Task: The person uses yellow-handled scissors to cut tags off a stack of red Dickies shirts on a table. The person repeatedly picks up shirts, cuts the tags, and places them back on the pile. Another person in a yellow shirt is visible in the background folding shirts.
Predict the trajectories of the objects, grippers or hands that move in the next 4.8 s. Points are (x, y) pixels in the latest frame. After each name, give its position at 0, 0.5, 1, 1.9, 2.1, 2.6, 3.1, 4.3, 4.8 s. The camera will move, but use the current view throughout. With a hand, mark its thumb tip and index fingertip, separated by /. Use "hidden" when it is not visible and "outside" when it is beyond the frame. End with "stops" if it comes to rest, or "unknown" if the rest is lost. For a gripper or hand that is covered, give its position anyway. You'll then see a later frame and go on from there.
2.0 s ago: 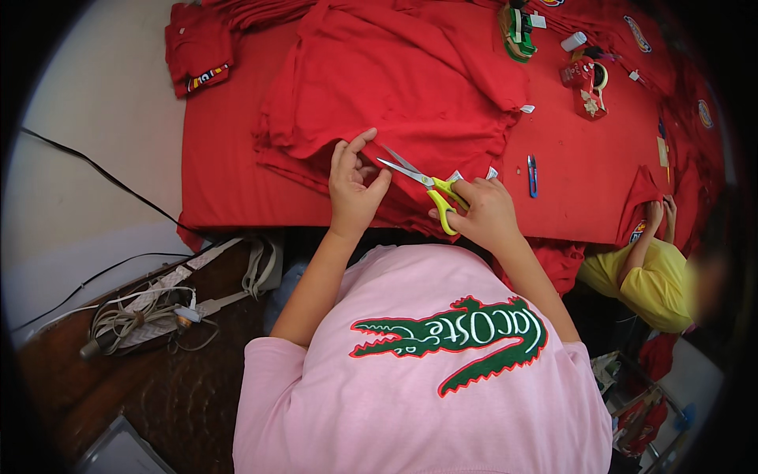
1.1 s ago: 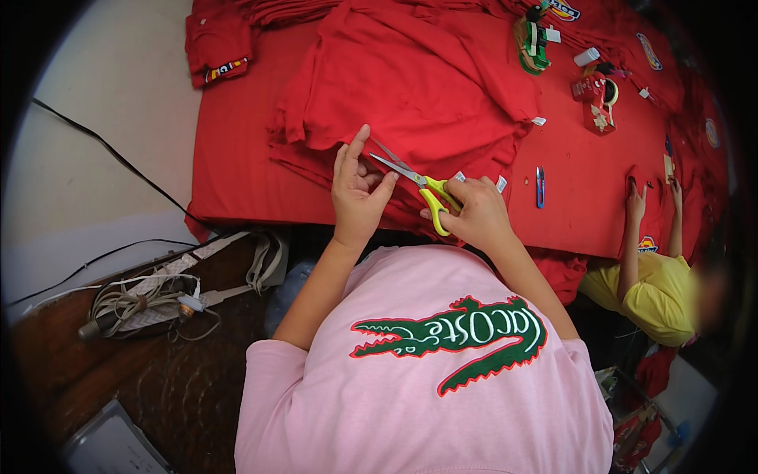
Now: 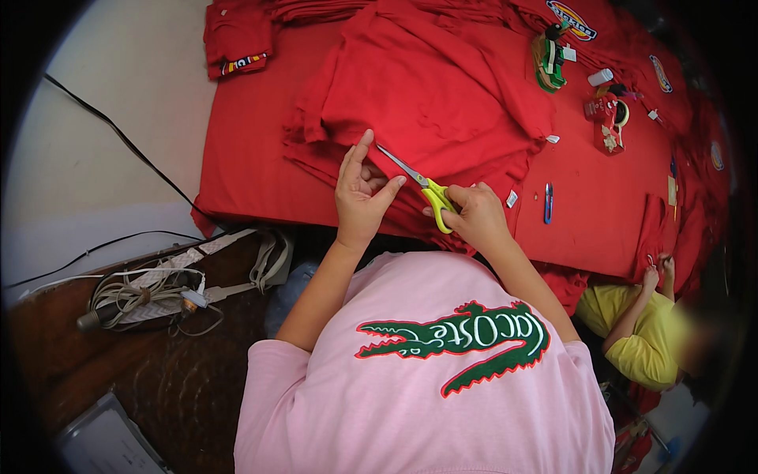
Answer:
yellow-handled scissors: (425, 184) (420, 180) (411, 171) (416, 176) (409, 167) (405, 160) (391, 151) (384, 145) (390, 144)
left hand: (399, 177)/(369, 131) (388, 170)/(363, 128) (387, 162)/(357, 121) (366, 153)/(337, 115) (373, 155)/(343, 114) (369, 146)/(338, 110) (362, 147)/(328, 108) (359, 139)/(320, 103) (351, 132)/(314, 101)
right hand: (430, 214)/(451, 205) (422, 211)/(444, 201) (414, 205)/(440, 196) (422, 203)/(447, 196) (416, 196)/(441, 189) (410, 189)/(436, 183) (398, 180)/(427, 174) (391, 177)/(417, 166) (403, 171)/(422, 166)

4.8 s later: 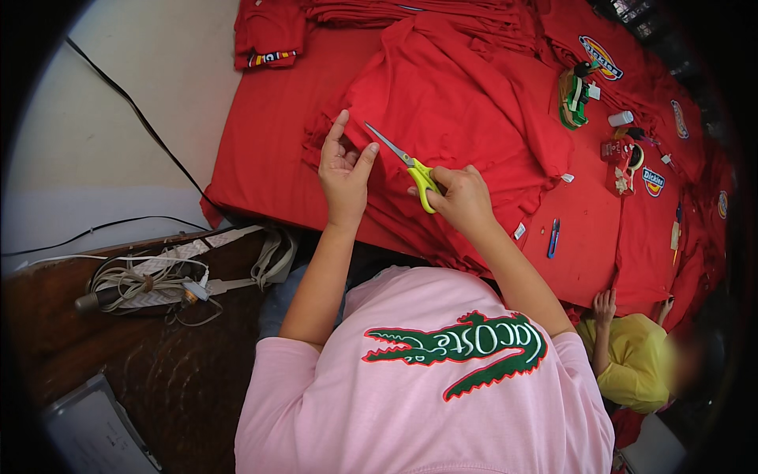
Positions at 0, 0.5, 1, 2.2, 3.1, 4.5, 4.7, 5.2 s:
yellow-handled scissors: (411, 164) (409, 165) (410, 165) (448, 158) (428, 170) (451, 221) (511, 249) (666, 198)
red shirt: (452, 114) (454, 114) (452, 112) (450, 115) (460, 115) (444, 127) (432, 140) (487, 74)
left hand: (375, 147)/(343, 110) (379, 153)/(350, 112) (372, 144)/(341, 109) (385, 159)/(333, 108) (378, 143)/(365, 113) (323, 149)/(315, 147) (288, 147)/(282, 150) (368, 19)/(362, 7)
right hand: (420, 192)/(439, 190) (412, 196)/(435, 184) (416, 192)/(438, 190) (440, 187)/(463, 190) (431, 199)/(455, 194) (478, 236)/(481, 214) (510, 268)/(513, 255) (630, 186)/(631, 180)

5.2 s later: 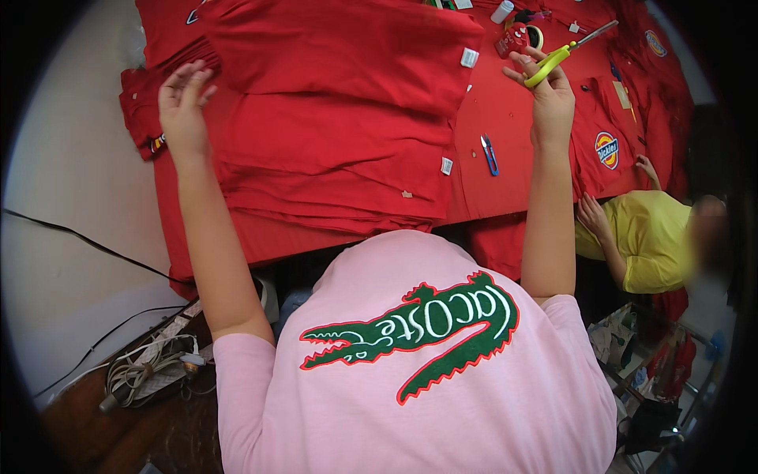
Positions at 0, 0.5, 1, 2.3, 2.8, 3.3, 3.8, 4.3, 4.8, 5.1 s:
yellow-handled scissors: (568, 49) (441, 159) (514, 163) (434, 160) (465, 175) (367, 165) (345, 166) (342, 166) (328, 162) (323, 161)
red shirt: (343, 45) (347, 74) stops
red shirt: (338, 148) (338, 148) (338, 148) (338, 148) (334, 146) (328, 139) (325, 130) stops
small paper tag scrap: (406, 193) (406, 193) (449, 236) hidden hidden hidden hidden hidden hidden hidden
left hand: (197, 72)/(191, 65) (373, 205)/(375, 200) (441, 238)/(431, 238) (254, 198)/(253, 189) (264, 185)/(260, 177) (315, 175)/(294, 161) (312, 173)/(279, 147) (303, 169)/(272, 148) (296, 167)/(262, 148) (289, 163)/(253, 145)
right hand: (521, 59)/(521, 54) (429, 191)/(443, 180) (498, 186)/(507, 183) (435, 190)/(438, 180) (464, 201)/(465, 203) (388, 185)/(398, 172) (368, 184)/(375, 166) (360, 185)/(377, 173) (344, 182)/(361, 167) (341, 182)/(356, 165)

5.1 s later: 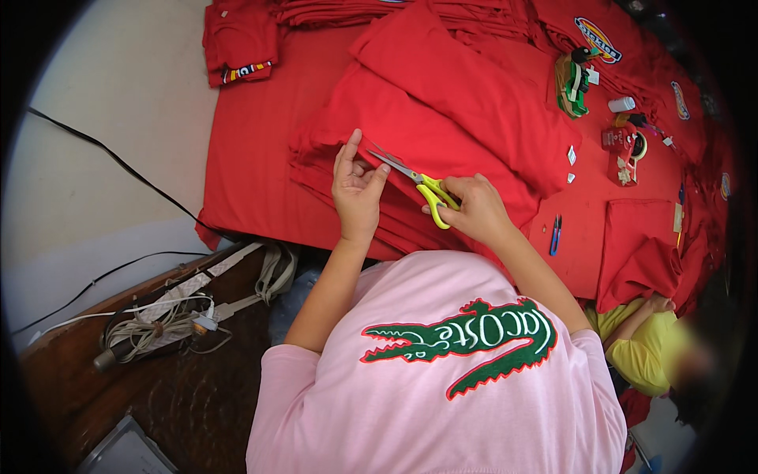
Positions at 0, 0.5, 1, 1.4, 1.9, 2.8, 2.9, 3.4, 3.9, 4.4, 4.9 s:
yellow-handled scissors: (420, 180) (410, 171) (395, 161) (396, 162) (388, 158) (379, 148) (377, 145) (377, 139) (388, 145) (404, 149) (400, 143)
red shirt: (420, 135) (418, 134) (418, 130) (418, 129) (416, 128) (413, 125) (413, 125) (414, 121) (420, 121) (429, 121) (428, 122)
left hand: (387, 168)/(357, 131) (380, 162)/(347, 126) (370, 157)/(334, 122) (358, 151)/(327, 125) (359, 152)/(323, 121) (354, 146)/(312, 114) (356, 145)/(312, 111) (327, 144)/(312, 138) (343, 130)/(314, 107) (354, 127)/(330, 103) (345, 128)/(321, 111)
right hand: (431, 210)/(450, 200) (419, 203)/(434, 191) (407, 192)/(427, 181) (406, 193)/(419, 183) (398, 188)/(419, 178) (393, 177)/(411, 170) (391, 173)/(411, 167) (394, 167)/(410, 159) (401, 172)/(421, 167) (415, 177)/(437, 171) (413, 169)/(433, 163)

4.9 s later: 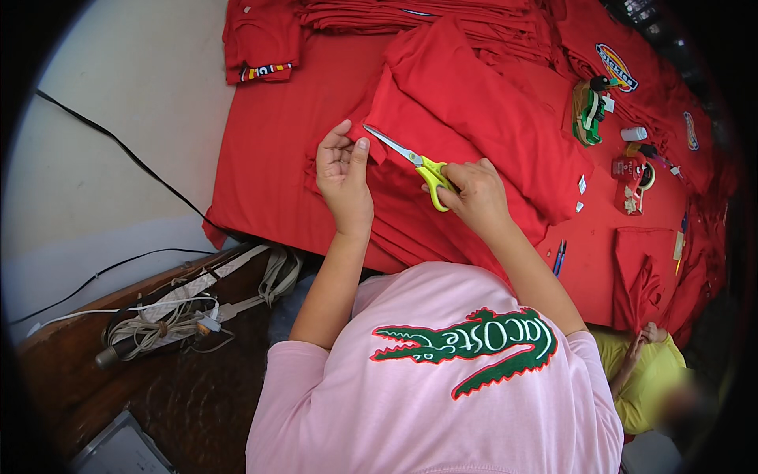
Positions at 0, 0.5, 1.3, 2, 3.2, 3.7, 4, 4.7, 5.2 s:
yellow-handled scissors: (419, 161) (416, 162) (495, 262) (556, 190) (569, 281) (549, 285) (543, 282) (430, 206) (402, 193)
red shirt: (448, 142) (448, 142) (437, 159) (434, 164) (489, 118) stops
red shirt: hidden hidden hidden hidden (448, 191) (435, 195) (433, 195) (443, 170) (444, 165)
left hand: (366, 143)/(344, 122) (369, 143)/(349, 125) (309, 141)/(313, 129) (325, 111)/(310, 107) (450, 251)/(460, 237) (326, 175)/(303, 154) (324, 179)/(295, 154) (345, 170)/(333, 160) (349, 177)/(327, 159)
right hand: (430, 189)/(449, 184) (428, 192)/(447, 185) (501, 278)/(510, 264) (537, 223)/(540, 222) (529, 306)/(536, 295) (522, 310)/(531, 305) (521, 306)/(528, 299) (434, 241)/(457, 225) (418, 219)/(431, 209)

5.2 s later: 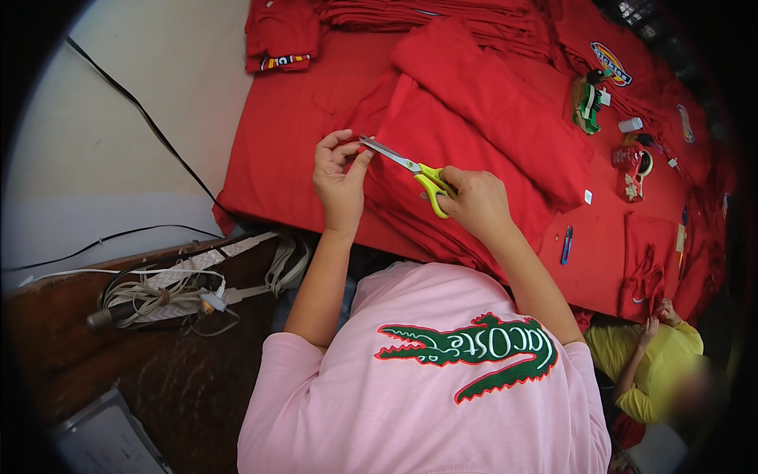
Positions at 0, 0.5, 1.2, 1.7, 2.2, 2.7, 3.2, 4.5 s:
yellow-handled scissors: (418, 169) (566, 231) (580, 239) (571, 248) (525, 264) (515, 269) (508, 268) (502, 256)
red shirt: (456, 148) (451, 178) (451, 180) (507, 123) stops
left hand: (369, 151)/(349, 133) (322, 156)/(310, 149) (322, 102)/(325, 106) (472, 241)/(480, 231) (474, 255)/(470, 254) (483, 234)/(486, 213) (492, 243)/(494, 205) (481, 230)/(481, 193)
right hand: (434, 194)/(446, 185) (543, 246)/(553, 257) (552, 260)/(553, 254) (552, 262)/(551, 258) (523, 290)/(526, 281) (514, 299)/(521, 295) (509, 297)/(519, 285) (506, 286)/(513, 280)

